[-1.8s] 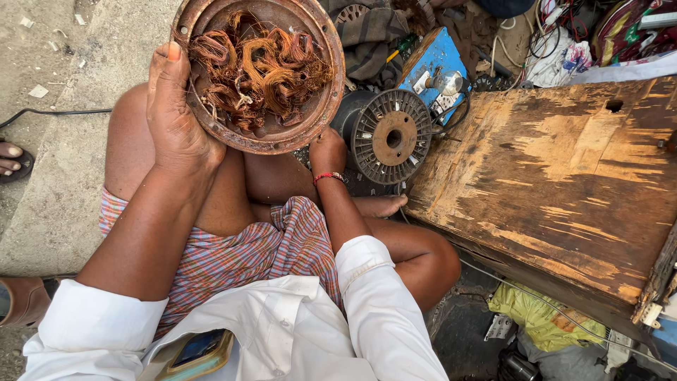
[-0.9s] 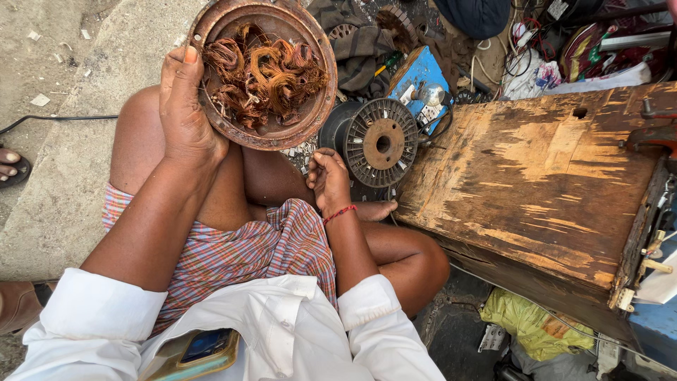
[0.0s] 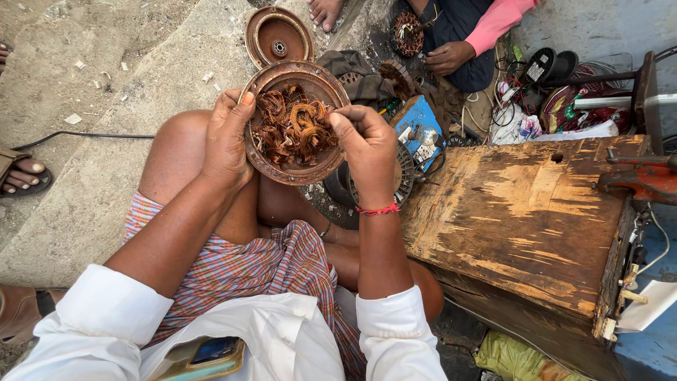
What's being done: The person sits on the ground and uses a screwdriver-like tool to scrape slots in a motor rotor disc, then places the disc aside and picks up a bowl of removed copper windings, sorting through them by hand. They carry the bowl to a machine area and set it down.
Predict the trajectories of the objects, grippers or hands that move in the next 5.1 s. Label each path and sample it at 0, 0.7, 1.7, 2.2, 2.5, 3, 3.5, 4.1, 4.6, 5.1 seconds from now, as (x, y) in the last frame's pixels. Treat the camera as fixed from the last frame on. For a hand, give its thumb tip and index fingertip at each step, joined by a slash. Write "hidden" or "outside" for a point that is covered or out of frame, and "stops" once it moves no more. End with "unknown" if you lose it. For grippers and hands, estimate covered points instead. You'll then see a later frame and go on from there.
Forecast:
rusty round bowl of copper windings: (295, 123) (372, 127) (445, 210) (444, 210) (439, 208) (437, 212) (425, 209) (383, 188) (354, 178) (360, 183)
left hand: (247, 98)/(246, 97) (332, 81)/(333, 84) (255, 124)/(253, 120) (299, 113)/(305, 110) (303, 110)/(309, 105) (305, 115)/(313, 111) (316, 116)/(317, 111) (354, 83)/(349, 82) (416, 134)/(411, 129) (410, 184)/(411, 175)
right hand: (335, 115)/(334, 112) (419, 167)/(394, 140) (473, 240)/(461, 207) (473, 241)/(465, 207) (469, 239)/(459, 204) (468, 235)/(456, 202) (459, 240)/(455, 212) (420, 220)/(408, 195) (391, 207)/(379, 184) (396, 209)/(383, 187)

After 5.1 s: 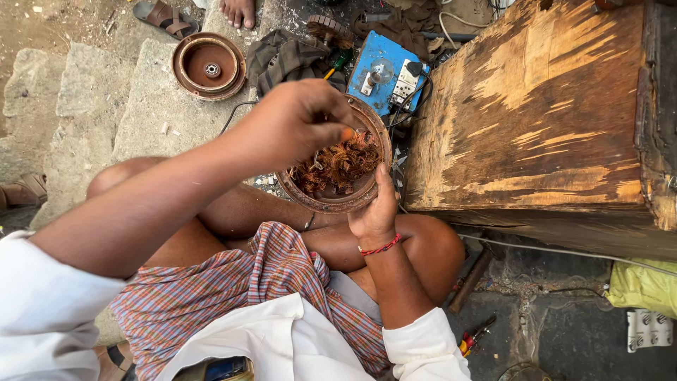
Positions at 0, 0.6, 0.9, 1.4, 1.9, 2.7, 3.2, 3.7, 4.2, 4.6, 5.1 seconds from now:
rusty round bowl of copper windings: (334, 157) (382, 146) (437, 139) (461, 147) (459, 146) (449, 150) (429, 154) (381, 152) (353, 156) (364, 156) (427, 139)
left hand: (347, 134)/(345, 124) (253, 46)/(253, 58) (283, 111)/(286, 105) (289, 113)/(301, 105) (271, 108)/(287, 95) (286, 120)/(280, 113) (282, 113)/(281, 111) (304, 70)/(298, 72) (361, 117)/(360, 108) (359, 107)/(370, 101) (270, 127)/(277, 123)
right hand: (383, 166)/(364, 149) (433, 161)/(416, 139) (483, 166)/(466, 133) (498, 166)/(479, 136) (499, 168)/(481, 139) (492, 168)/(473, 142) (474, 172)/(454, 147) (433, 168)/(417, 145) (407, 167)/(386, 151) (418, 167)/(398, 146) (472, 164)/(456, 134)

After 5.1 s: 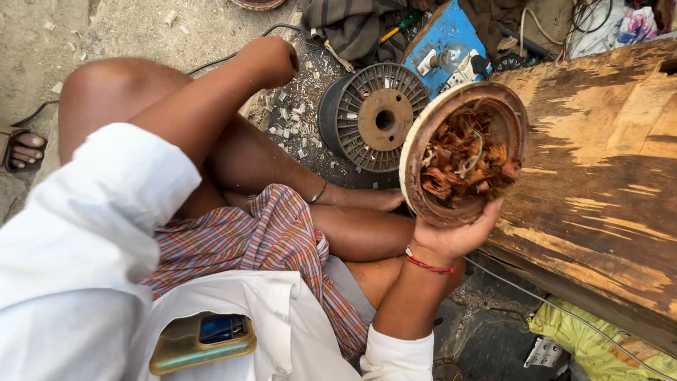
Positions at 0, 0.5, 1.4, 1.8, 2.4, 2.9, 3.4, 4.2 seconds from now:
rusty round bowl of copper windings: (464, 155) (474, 164) (461, 167) (456, 166) (433, 154) (385, 143) (331, 127) (182, 157)
left hand: (294, 72)/(302, 70) (278, 97)/(275, 89) (292, 91)/(273, 69) (266, 73)/(267, 70) (279, 44)/(275, 54) (417, 123)/(432, 116) (267, 79)/(304, 86) (77, 149)/(148, 107)
right hand: (502, 198)/(494, 159) (510, 204)/(500, 169) (503, 209)/(490, 173) (496, 206)/(488, 172) (476, 194)/(465, 160) (434, 175)/(418, 146) (389, 159)/(374, 141) (433, 162)/(418, 151)

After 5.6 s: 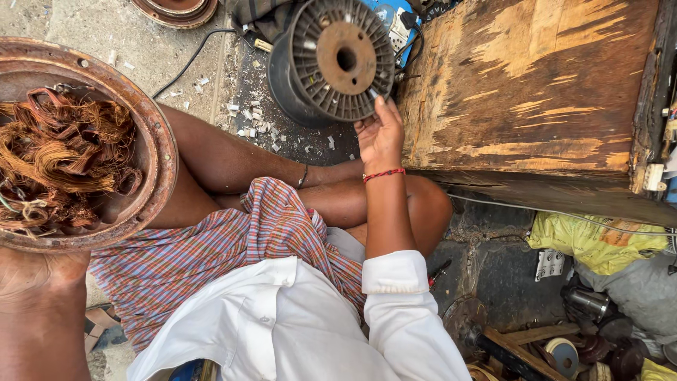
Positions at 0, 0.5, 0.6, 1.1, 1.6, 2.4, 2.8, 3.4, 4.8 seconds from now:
rusty round bowl of copper windings: (58, 146) (60, 142) (69, 137) (103, 78) (113, 54) (119, 57) (112, 55) (111, 60) (247, 108)
black ribbed plastic wire spool: (334, 61) (296, 44) (296, 48) (340, 55) (333, 53) (305, 73) stops
left hand: outside/(34, 159) outside/(36, 155) outside/(43, 149) (14, 112)/(54, 83) outside/(44, 31) (41, 89)/(84, 48) (21, 71)/(76, 35) (14, 71)/(79, 36) (177, 102)/(225, 83)
right hand: (380, 99)/(377, 91) (340, 75)/(339, 62) (343, 80)/(343, 65) (404, 95)/(400, 92) (403, 93)/(396, 85) (373, 97)/(365, 94) (308, 148)/(307, 146) (288, 156)/(290, 153) (269, 117)/(265, 106)

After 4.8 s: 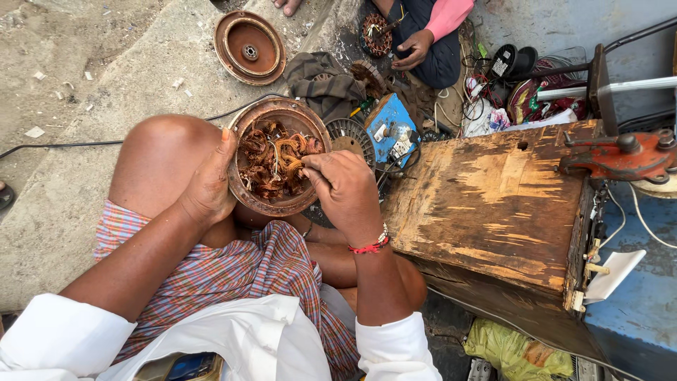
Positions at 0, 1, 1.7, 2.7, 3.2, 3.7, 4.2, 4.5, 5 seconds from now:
rusty round bowl of copper windings: (278, 157) (243, 123) (231, 122) (241, 127) (251, 130) (288, 185) (247, 172) (199, 136) (242, 129)
left hand: (226, 133)/(265, 131) (169, 106)/(222, 87) (157, 112)/(207, 94) (166, 108)/(221, 95) (182, 107)/(232, 95) (237, 157)/(276, 156) (172, 137)/(237, 134) (83, 145)/(186, 134) (311, 166)/(346, 177)
right hand: (305, 171)/(306, 162) (346, 198)/(344, 192) (315, 209)/(312, 204) (301, 211)/(306, 208) (321, 211)/(322, 214) (342, 216)/(341, 212) (457, 290)/(451, 289) (366, 335)/(361, 340) (317, 327)/(321, 336)

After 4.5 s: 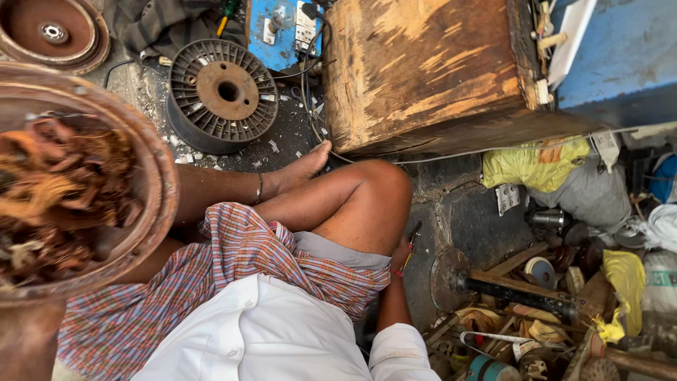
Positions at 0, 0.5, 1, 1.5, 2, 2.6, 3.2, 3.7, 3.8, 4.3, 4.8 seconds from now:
rusty round bowl of copper windings: (48, 182) (54, 154) (297, 125) (459, 189) (522, 187) (534, 178) (514, 180) (326, 207) (321, 206) (314, 207) (309, 206)
left hand: outside/(37, 188) (172, 137)/(240, 115) (344, 114)/(363, 120) (445, 139)/(450, 160) (531, 140)/(518, 158) (550, 138)/(532, 149) (536, 135)/(508, 152) (338, 136)/(321, 173) (329, 135)/(317, 173) (319, 136)/(306, 185) (309, 148)/(307, 178)
right hand: (394, 221)/(392, 227) (351, 240)/(359, 244) (327, 278)/(340, 279) (312, 275)/(331, 275) (312, 275)/(332, 275) (312, 271)/(331, 272) (303, 272)/(321, 276) (345, 251)/(353, 255) (366, 227)/(373, 227) (394, 207)/(394, 205) (406, 213)/(404, 217)

